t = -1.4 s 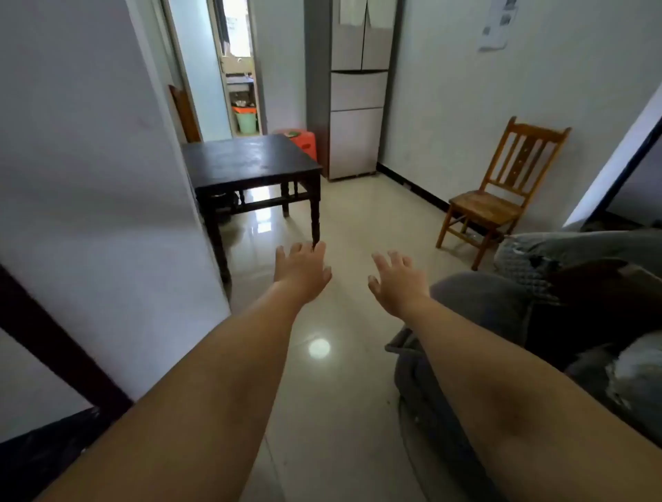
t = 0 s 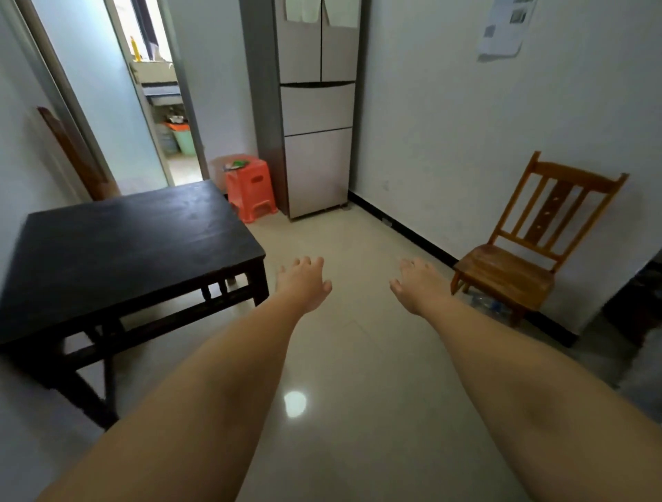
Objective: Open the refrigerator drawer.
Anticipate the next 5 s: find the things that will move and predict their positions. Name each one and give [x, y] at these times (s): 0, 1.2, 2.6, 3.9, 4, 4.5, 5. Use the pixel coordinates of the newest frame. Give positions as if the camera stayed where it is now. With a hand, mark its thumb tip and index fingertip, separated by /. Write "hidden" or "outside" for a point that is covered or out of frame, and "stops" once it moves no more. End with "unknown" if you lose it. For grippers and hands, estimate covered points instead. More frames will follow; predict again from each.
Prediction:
middle refrigerator door: [319, 109] [319, 109] [319, 109] [338, 125] [340, 126] [368, 135] [381, 136]
left hand: [329, 280]/[319, 262] [326, 138]/[319, 136] [291, 99]/[282, 99] [317, 95]/[316, 96] [327, 93]/[328, 87] [372, 96]/[375, 89] [390, 96]/[392, 89]
right hand: [393, 278]/[401, 260] [360, 136]/[365, 135] [305, 93]/[306, 89] [339, 92]/[336, 92] [345, 88]/[342, 89] [377, 95]/[383, 93] [400, 96]/[405, 91]

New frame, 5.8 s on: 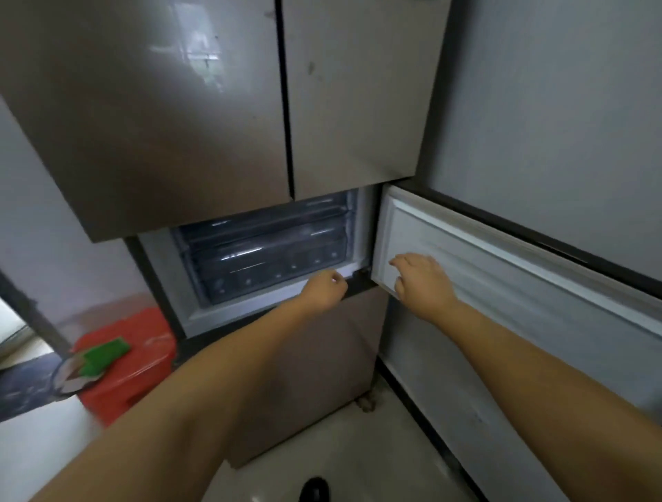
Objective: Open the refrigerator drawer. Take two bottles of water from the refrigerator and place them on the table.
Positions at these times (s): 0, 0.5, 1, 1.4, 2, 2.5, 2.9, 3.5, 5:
clear plastic refrigerator drawer: [273, 259] [273, 259] [277, 260] [292, 271] [309, 297] [302, 296] stops
water bottle with red-and-white label: hidden hidden hidden [270, 310] [270, 310] [270, 310] [272, 305] [261, 306] [428, 409]
water bottle with red-and-white label: hidden hidden hidden [342, 284] [342, 284] [342, 284] [333, 291] [330, 302] [500, 469]
left hand: [343, 282]/[344, 286] [240, 265]/[246, 255] [237, 259]/[241, 247] [257, 290]/[261, 280] [281, 346]/[288, 333] [344, 306]/[352, 308] [290, 296]/[269, 281] [289, 309]/[281, 297] [462, 416]/[444, 398]
right hand: [401, 282]/[394, 264] [306, 246]/[303, 250] [308, 237]/[299, 234] [330, 269]/[322, 260] [364, 314]/[354, 306] [370, 295]/[368, 306] [333, 262]/[343, 275] [325, 274]/[331, 282] [480, 437]/[523, 451]

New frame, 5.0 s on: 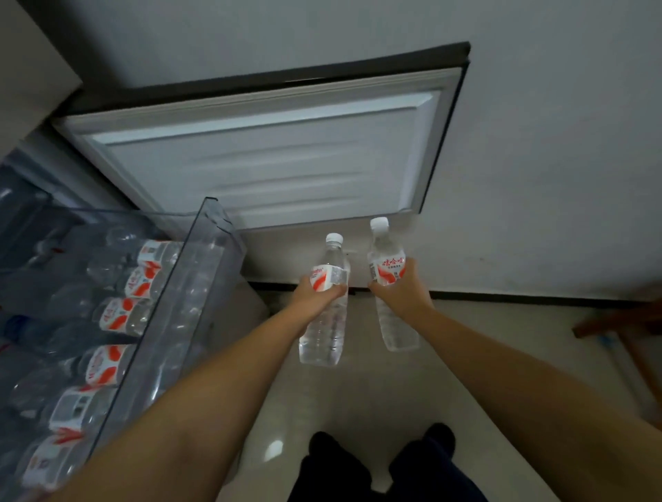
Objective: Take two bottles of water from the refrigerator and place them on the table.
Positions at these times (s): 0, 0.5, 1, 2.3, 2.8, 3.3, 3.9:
water bottle with red-and-white label: [326, 302] [483, 264] outside outside hidden hidden hidden
water bottle with red-and-white label: [392, 287] [564, 273] outside outside hidden hidden hidden
left hand: [350, 283]/[328, 280] [514, 250]/[476, 241] outside outside unknown
right hand: [369, 281]/[394, 261] [543, 261]/[570, 253] outside outside unknown

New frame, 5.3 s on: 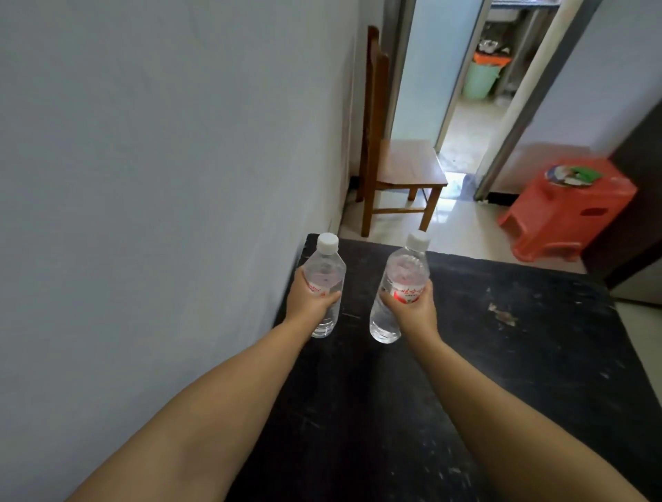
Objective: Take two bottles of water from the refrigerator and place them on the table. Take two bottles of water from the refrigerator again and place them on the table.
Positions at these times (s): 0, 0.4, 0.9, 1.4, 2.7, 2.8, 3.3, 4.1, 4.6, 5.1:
water bottle with red-and-white label: [324, 288] [320, 262] [321, 264] [321, 264] hidden hidden hidden hidden hidden hidden
water bottle with red-and-white label: [399, 291] [396, 273] [398, 274] [398, 274] hidden hidden hidden hidden hidden hidden
left hand: [342, 294]/[318, 269] [337, 271]/[310, 246] [327, 309]/[299, 291] [305, 457]/[290, 440] unknown
right hand: [380, 295]/[409, 273] [378, 278]/[410, 256] [395, 334]/[417, 316] [379, 430]/[368, 421] unknown

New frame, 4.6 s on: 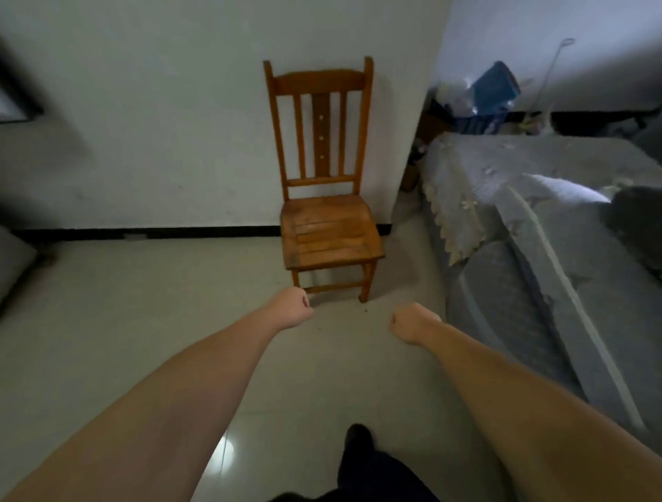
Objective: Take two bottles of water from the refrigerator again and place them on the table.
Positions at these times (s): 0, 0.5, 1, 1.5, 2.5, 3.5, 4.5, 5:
left hand: [310, 308]/[306, 316] [216, 266]/[211, 271] [88, 220]/[90, 227] outside outside outside outside outside
right hand: [397, 320]/[396, 323] [278, 250]/[285, 256] [162, 203]/[174, 208] [42, 161]/[56, 168] outside outside outside outside

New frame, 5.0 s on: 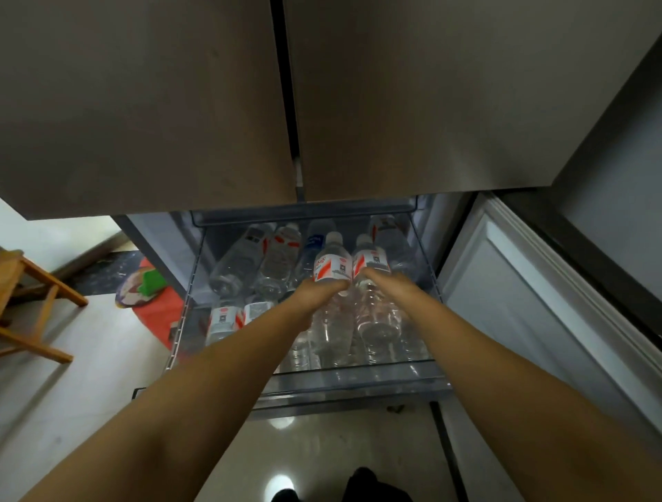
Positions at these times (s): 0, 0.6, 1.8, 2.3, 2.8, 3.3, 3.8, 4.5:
water bottle with red-and-white label: [332, 297] [358, 310] outside hidden hidden hidden hidden hidden
water bottle with red-and-white label: [374, 292] [421, 336] hidden hidden hidden hidden hidden hidden
left hand: [350, 284]/[335, 286] [388, 293]/[393, 306] outside unknown
right hand: [352, 274]/[364, 281] [430, 302]/[426, 307] unknown

